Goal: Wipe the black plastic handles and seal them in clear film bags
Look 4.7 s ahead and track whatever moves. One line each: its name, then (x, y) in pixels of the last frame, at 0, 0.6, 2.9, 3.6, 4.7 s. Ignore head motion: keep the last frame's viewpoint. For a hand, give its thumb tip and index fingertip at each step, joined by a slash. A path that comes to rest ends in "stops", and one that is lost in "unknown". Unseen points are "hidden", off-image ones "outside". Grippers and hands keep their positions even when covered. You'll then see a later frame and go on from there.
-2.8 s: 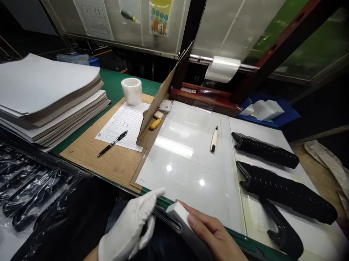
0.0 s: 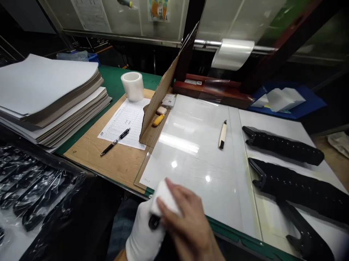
white sponge block: (165, 199) (165, 150) (171, 132) stops
black plastic handle: (154, 221) (144, 204) (183, 158) (186, 160) (201, 167)
clear film strip: hidden hidden hidden (207, 123) (208, 155)
left hand: (172, 203)/(173, 196) (155, 198)/(153, 184) (199, 163)/(195, 150) (197, 145)/(187, 156) (203, 151)/(195, 160)
right hand: (175, 215)/(163, 199) (168, 161)/(165, 147) (237, 164)/(223, 157) (199, 162)/(196, 166) (217, 162)/(217, 157)

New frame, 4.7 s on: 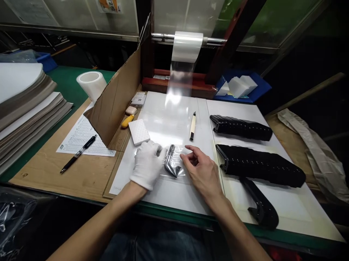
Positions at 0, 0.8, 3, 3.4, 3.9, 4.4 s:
white sponge block: (139, 131) (139, 131) (151, 231) (170, 194) (168, 197) (166, 200)
black plastic handle: (256, 202) (255, 201) (162, 205) (152, 221) (168, 214) (159, 216)
left hand: (168, 146)/(162, 156) (283, 220)/(263, 221) (151, 228)/(154, 209) (152, 228)/(156, 207) (147, 226)/(151, 213) (123, 204)/(150, 198)
right hand: (183, 154)/(184, 149) (303, 256)/(301, 248) (161, 232)/(147, 220) (165, 224)/(152, 209) unknown

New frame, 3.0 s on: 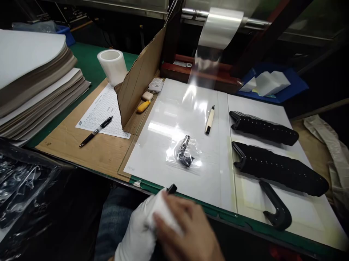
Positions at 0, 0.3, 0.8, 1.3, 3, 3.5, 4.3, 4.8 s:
white sponge block: (162, 210) (182, 181) (178, 184) (174, 187) (193, 196) (195, 184) (229, 230) (162, 206)
black plastic handle: (171, 191) (161, 201) (170, 202) (162, 203) (169, 193) (173, 202) (184, 211) (148, 216)
left hand: (163, 208)/(165, 192) (164, 208)/(168, 190) (162, 205)/(164, 194) (140, 182)/(162, 182) (154, 174)/(169, 179) (179, 204)/(178, 199) (182, 212)/(186, 202) (159, 185)/(161, 206)
right hand: (175, 212)/(164, 199) (180, 206)/(169, 191) unknown

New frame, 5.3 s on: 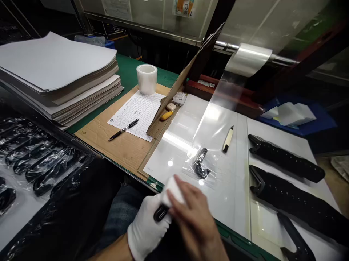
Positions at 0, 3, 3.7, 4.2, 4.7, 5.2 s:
white sponge block: (174, 191) (175, 134) stops
black plastic handle: (161, 213) (240, 220) (214, 153) (214, 152) stops
cream utility knife: (228, 138) (228, 138) (228, 138) (232, 128) (237, 116) (214, 118)
clear film strip: (206, 149) (206, 149) (206, 156) (207, 152) (209, 148) (201, 156)
left hand: (163, 196)/(172, 196) (233, 199)/(239, 205) (214, 158)/(219, 146) unknown
right hand: (179, 212)/(169, 196) (286, 252)/(288, 237) (210, 134)/(210, 137) unknown

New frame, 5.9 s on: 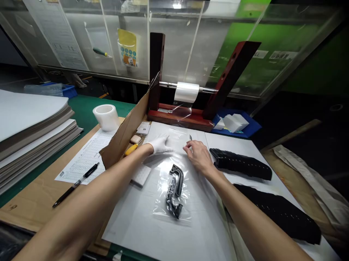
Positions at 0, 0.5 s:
cream utility knife: (191, 140) (195, 153)
clear film strip: (173, 185) (176, 195)
left hand: (177, 143)/(176, 137) (174, 208)/(168, 211)
right hand: (183, 147)/(185, 147) (194, 207)/(186, 210)

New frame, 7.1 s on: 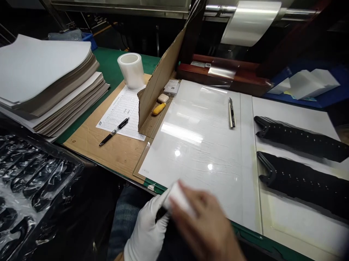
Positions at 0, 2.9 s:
white sponge block: (179, 199) (187, 191)
black plastic handle: (161, 213) (171, 195)
left hand: (170, 208)/(170, 188) (163, 189)/(172, 189)
right hand: (183, 208)/(172, 195) (165, 203)/(166, 194)

